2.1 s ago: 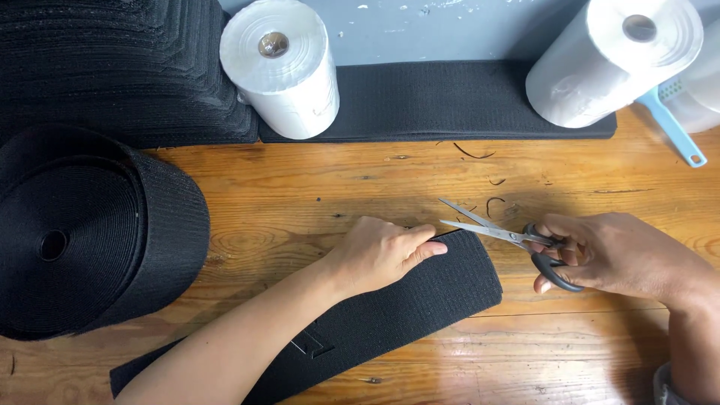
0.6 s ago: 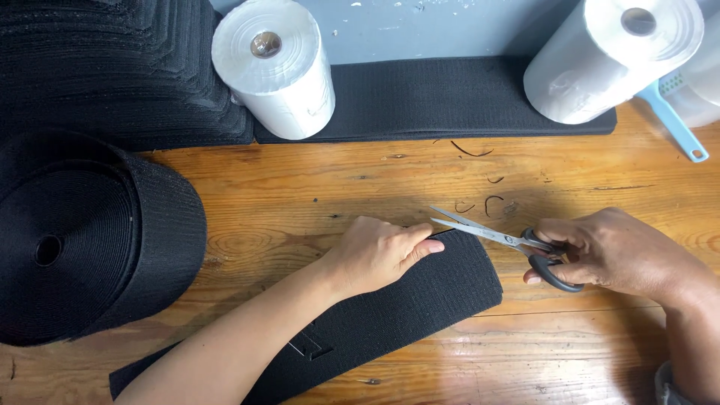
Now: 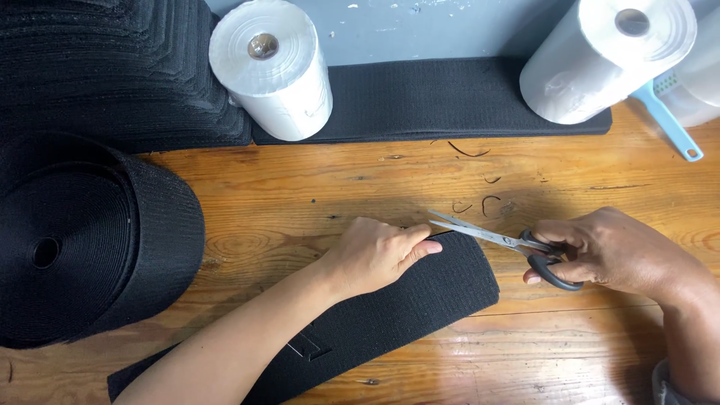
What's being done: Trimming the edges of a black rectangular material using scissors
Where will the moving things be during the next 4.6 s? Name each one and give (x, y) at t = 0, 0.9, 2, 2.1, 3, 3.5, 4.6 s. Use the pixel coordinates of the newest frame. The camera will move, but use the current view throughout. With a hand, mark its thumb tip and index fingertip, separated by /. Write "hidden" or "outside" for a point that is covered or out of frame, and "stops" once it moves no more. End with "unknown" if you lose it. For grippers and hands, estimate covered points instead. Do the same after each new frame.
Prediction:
right hand: (532, 282)/(559, 268) (537, 284)/(552, 258) (530, 285)/(545, 262) (527, 285)/(545, 261) (528, 282)/(543, 260) (530, 281)/(539, 261) (539, 270)/(543, 269)

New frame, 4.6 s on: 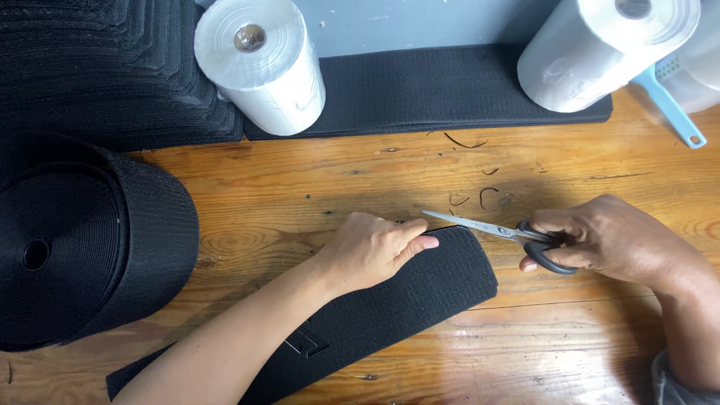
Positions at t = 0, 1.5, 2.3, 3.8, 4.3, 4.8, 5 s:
right hand: (539, 262)/(543, 261) (532, 275)/(541, 258) (530, 277)/(552, 258) (535, 276)/(551, 261) (541, 278)/(554, 250) (541, 279)/(546, 262) (547, 269)/(553, 260)

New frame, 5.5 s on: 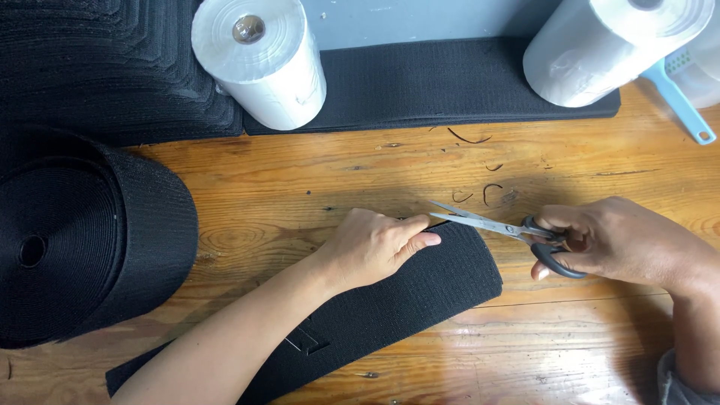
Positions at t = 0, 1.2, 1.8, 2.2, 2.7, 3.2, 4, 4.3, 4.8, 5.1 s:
right hand: (538, 275)/(564, 262) (540, 281)/(565, 265) (540, 273)/(563, 255) (536, 271)/(567, 255) (526, 275)/(550, 257) (537, 263)/(547, 259) (541, 280)/(566, 262) (541, 281)/(564, 259) (541, 283)/(564, 257) (542, 280)/(564, 264)

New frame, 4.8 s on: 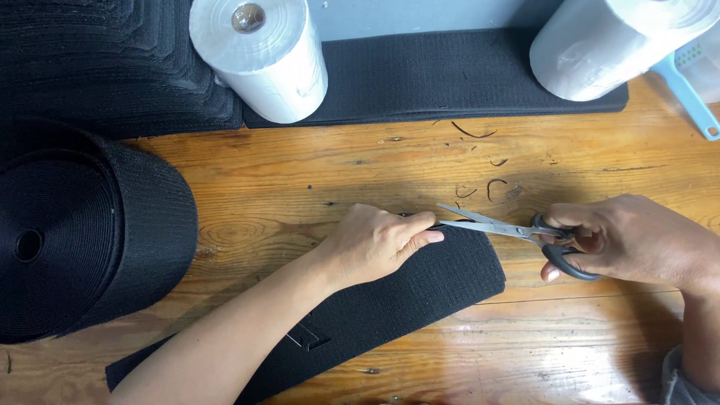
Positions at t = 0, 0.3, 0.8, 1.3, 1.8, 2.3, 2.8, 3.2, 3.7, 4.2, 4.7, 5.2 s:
scissors with dark gray handles: (521, 232) (520, 232) (520, 231) (520, 229) (517, 231) (514, 231) (515, 229) (511, 232) (508, 230) (526, 188) (516, 185) (515, 180)
right hand: (544, 280)/(568, 254) (545, 277)/(568, 261) (559, 266)/(559, 257) (550, 267)/(565, 262) (542, 276)/(569, 258) (537, 276)/(564, 255) (539, 277)/(561, 252) (533, 280)/(555, 258) (541, 262)/(555, 249) (551, 217)/(546, 199) (527, 214)/(531, 206) (519, 211)/(522, 204)

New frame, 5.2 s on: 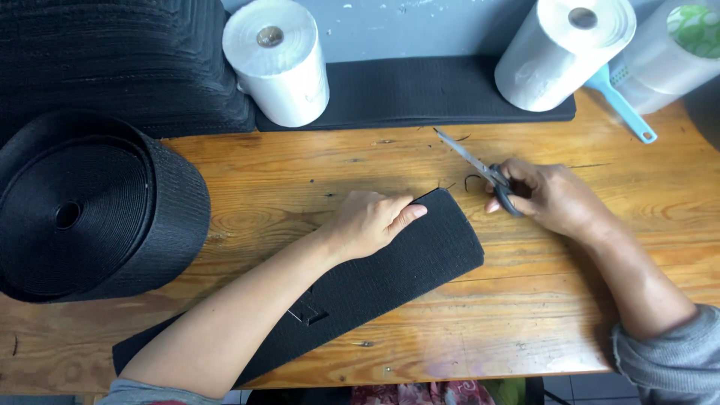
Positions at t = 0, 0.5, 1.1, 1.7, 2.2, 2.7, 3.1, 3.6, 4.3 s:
scissors with dark gray handles: (486, 172) (479, 170) (493, 164) (475, 192) (485, 213) (488, 223) stops
right hand: (491, 198)/(493, 193) (468, 205)/(485, 191) (480, 200)/(483, 188) (478, 225)/(477, 220) (497, 244)/(494, 240) (501, 266)/(506, 240) (495, 268)/(512, 240) (494, 266)/(503, 244) (496, 263)/(525, 238)

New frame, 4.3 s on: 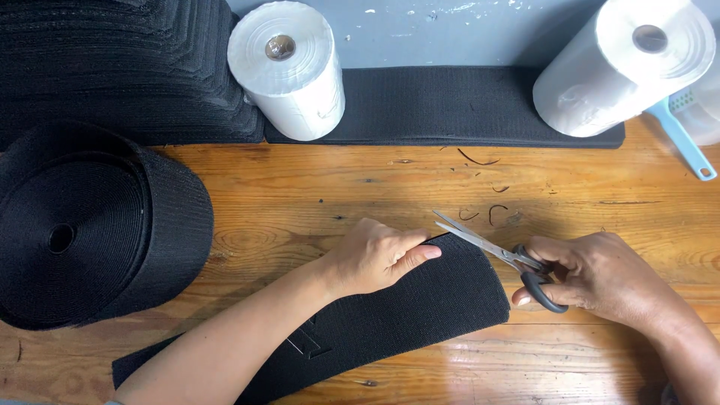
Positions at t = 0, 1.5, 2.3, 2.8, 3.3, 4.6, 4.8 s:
scissors with dark gray handles: (506, 256) (516, 243) (507, 257) (505, 259) (507, 260) (528, 231) (517, 236)
right hand: (517, 304)/(552, 281) (529, 294)/(542, 272) (528, 306)/(537, 281) (522, 309)/(544, 283) (520, 311)/(551, 284) (533, 284)/(545, 256) (533, 272)/(533, 262)

